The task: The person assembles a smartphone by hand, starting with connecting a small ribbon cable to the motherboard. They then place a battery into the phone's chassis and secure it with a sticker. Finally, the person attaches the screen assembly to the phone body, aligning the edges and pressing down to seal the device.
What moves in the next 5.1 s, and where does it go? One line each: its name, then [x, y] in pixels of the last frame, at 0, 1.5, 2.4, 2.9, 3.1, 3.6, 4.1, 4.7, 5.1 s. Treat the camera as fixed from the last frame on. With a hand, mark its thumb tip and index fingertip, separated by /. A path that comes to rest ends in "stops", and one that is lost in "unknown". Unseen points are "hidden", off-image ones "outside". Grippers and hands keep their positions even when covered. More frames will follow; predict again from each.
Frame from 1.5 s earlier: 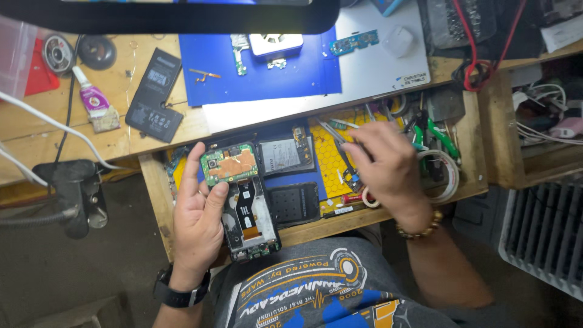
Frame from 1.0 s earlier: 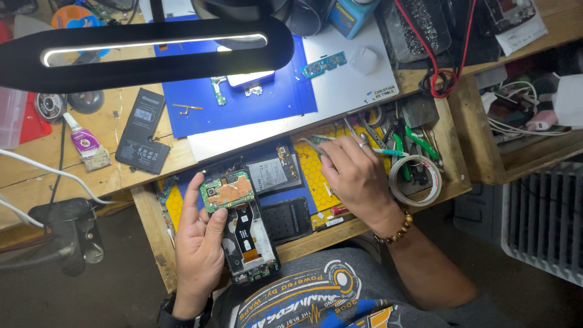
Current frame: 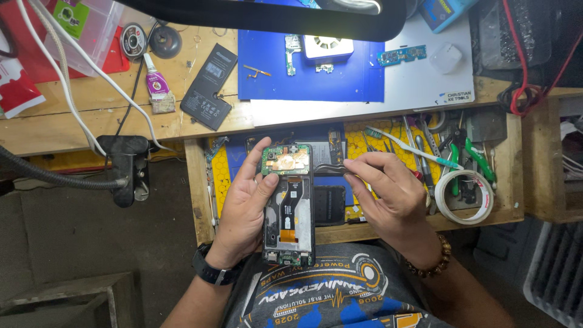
opened smartphone chassis with green motherboard: [288, 205] [290, 207] [303, 212] [297, 211] [298, 211] [296, 211] [298, 211] [300, 208] [305, 204]
metal tweezers: [335, 169] [331, 173] [352, 156] [347, 156] [347, 157] [345, 154] [345, 152] [343, 153] [348, 151]
left hand: [273, 174]/[270, 140] [278, 181]/[268, 142] [291, 184]/[292, 158] [284, 174]/[293, 168] [292, 177]/[296, 171] [297, 175]/[295, 176] [299, 175]/[299, 167] [289, 170]/[299, 170] [301, 175]/[304, 165]
right hand: [347, 175]/[349, 160] [338, 183]/[339, 169] [327, 169]/[320, 164] [325, 168]/[315, 160] [322, 169]/[316, 162] [326, 167]/[313, 161] [323, 169]/[317, 162] [319, 166]/[316, 159] [321, 164]/[319, 155]

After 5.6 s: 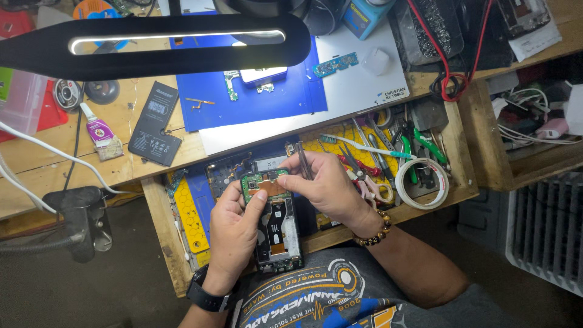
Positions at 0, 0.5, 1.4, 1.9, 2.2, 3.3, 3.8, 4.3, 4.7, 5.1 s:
metal tweezers: [303, 162] [299, 162] [299, 176] [300, 176] [301, 176] [305, 176] [304, 178] [308, 179] [304, 172] [304, 175]
left hand: [263, 193]/[265, 183] [267, 194]/[264, 190] [259, 193]/[250, 192] [262, 195]/[253, 194] [262, 194]/[252, 195] [269, 189]/[260, 188] [270, 189]/[262, 185] [272, 189]/[262, 184] [267, 191]/[262, 186] [265, 193]/[266, 182]
right hand: [281, 180]/[278, 172] [282, 181]/[273, 172] [283, 191]/[280, 189] [284, 192]/[281, 189] [284, 192]/[282, 189] [286, 187]/[287, 189] [286, 188]/[287, 188] [288, 189]/[287, 185] [291, 190]/[288, 187] [287, 195]/[286, 187]

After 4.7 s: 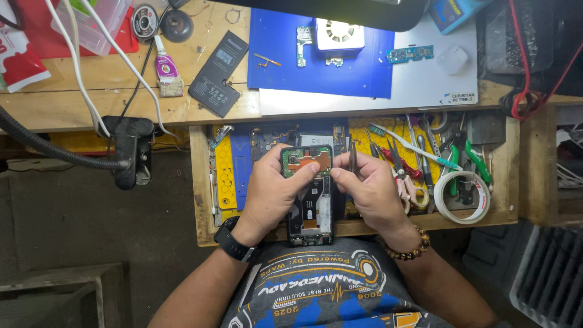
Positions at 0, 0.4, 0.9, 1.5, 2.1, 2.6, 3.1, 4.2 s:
left hand: [315, 166]/[309, 161] [313, 168]/[315, 157] [311, 175]/[311, 160] [312, 172]/[307, 153] [312, 176]/[307, 152] stops
right hand: [334, 173]/[331, 169] [329, 177]/[329, 169] [329, 176]/[329, 168] [327, 178]/[326, 168] [325, 175]/[325, 165] [323, 174]/[321, 161] [323, 176]/[323, 164] [322, 185]/[326, 149]

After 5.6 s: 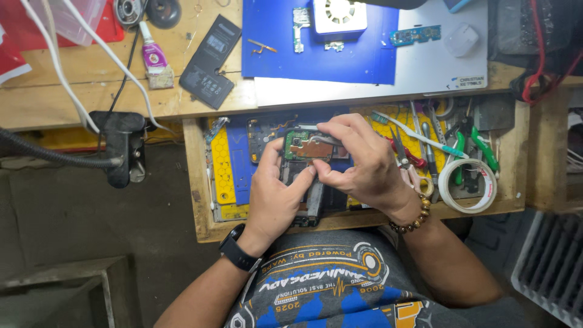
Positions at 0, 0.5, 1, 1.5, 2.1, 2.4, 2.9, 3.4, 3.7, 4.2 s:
opened smartphone chassis with green motherboard: [304, 179] [305, 178] [305, 177] [297, 177] [260, 174] [220, 182] [230, 183] [217, 192] [204, 195] [211, 192]
metal tweezers: [326, 137] [367, 136] [372, 136] [343, 132] [363, 136] [353, 142] [321, 153] [309, 157] stops
black plastic phone midframe: [288, 130] [288, 130] [288, 130] [288, 130] [288, 130] [288, 130] [288, 130] [288, 130] [288, 130] [292, 142]
left hand: [313, 166]/[302, 141] [314, 166]/[303, 142] [314, 167]/[302, 141] [307, 166]/[297, 142] [263, 160]/[250, 137] [223, 168]/[204, 145] [237, 177]/[215, 147] [222, 185]/[201, 157] [208, 188]/[186, 157] [217, 185]/[196, 155]
right hand: [317, 163]/[321, 125] [320, 164]/[323, 128] [319, 159]/[313, 131] [314, 158]/[307, 129] [372, 145]/[373, 117] [365, 150]/[371, 140] [352, 151]/[360, 140] [346, 152]/[347, 147] [334, 159]/[335, 149] [332, 165]/[333, 160]

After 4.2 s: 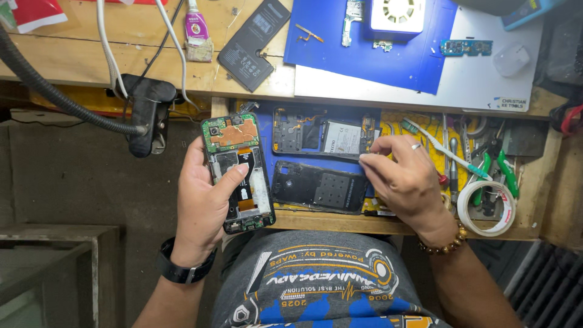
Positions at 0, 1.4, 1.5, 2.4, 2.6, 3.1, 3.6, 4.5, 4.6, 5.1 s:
opened smartphone chassis with green motherboard: [238, 172] [242, 169] [242, 169] [247, 166] [258, 166] [297, 168] [302, 169] [314, 178] [313, 177] [312, 174]
silver Tecno phone battery: [343, 138] [343, 138] [343, 138] [367, 137] [375, 140] [391, 140] [385, 156] [348, 171] [347, 168] [346, 162]
black plastic phone midframe: [325, 134] [302, 151] [285, 142] stops
left hand: [245, 166]/[228, 131] [248, 165]/[231, 129] [249, 164]/[230, 128] [253, 160]/[244, 134] [265, 160]/[255, 135] [304, 161]/[296, 133] [311, 162]/[304, 135] [326, 176]/[325, 179] [325, 173]/[327, 174] [329, 168]/[326, 169]
right hand: [362, 164]/[366, 159] [317, 192]/[327, 188] [340, 167]/[341, 161] [383, 146]/[388, 135] [392, 150]/[396, 137] [414, 155]/[417, 147] [400, 176]/[397, 170] [365, 186]/[368, 181] [367, 187]/[367, 181] [395, 159]/[412, 138]

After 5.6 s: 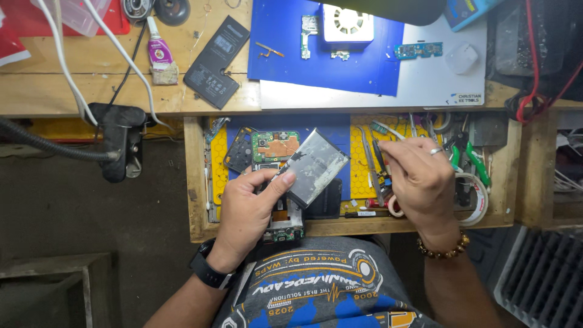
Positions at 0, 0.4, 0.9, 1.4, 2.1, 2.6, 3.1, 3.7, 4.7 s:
opened smartphone chassis with green motherboard: [277, 186] [278, 189] [280, 186] [278, 188] [276, 184] [278, 186] [278, 185] [280, 189] [289, 188]
silver Tecno phone battery: [312, 169] [313, 173] [314, 183] [314, 185] [314, 188] [312, 186] [363, 165] [312, 192] [297, 200]
left hand: [290, 177]/[291, 179] [291, 179]/[292, 180] [290, 181]/[291, 180] [288, 184]/[293, 181] [283, 183]/[286, 182] [286, 181]/[290, 181] [280, 186]/[270, 136] [274, 202]/[247, 137] [284, 196]/[256, 141]
right hand: [385, 151]/[385, 144] [354, 172]/[355, 159] [325, 195]/[317, 180] [331, 194]/[325, 176] [332, 198]/[323, 179] [327, 193]/[316, 179] [358, 177]/[362, 160] [326, 198]/[323, 177] [315, 206]/[312, 186]

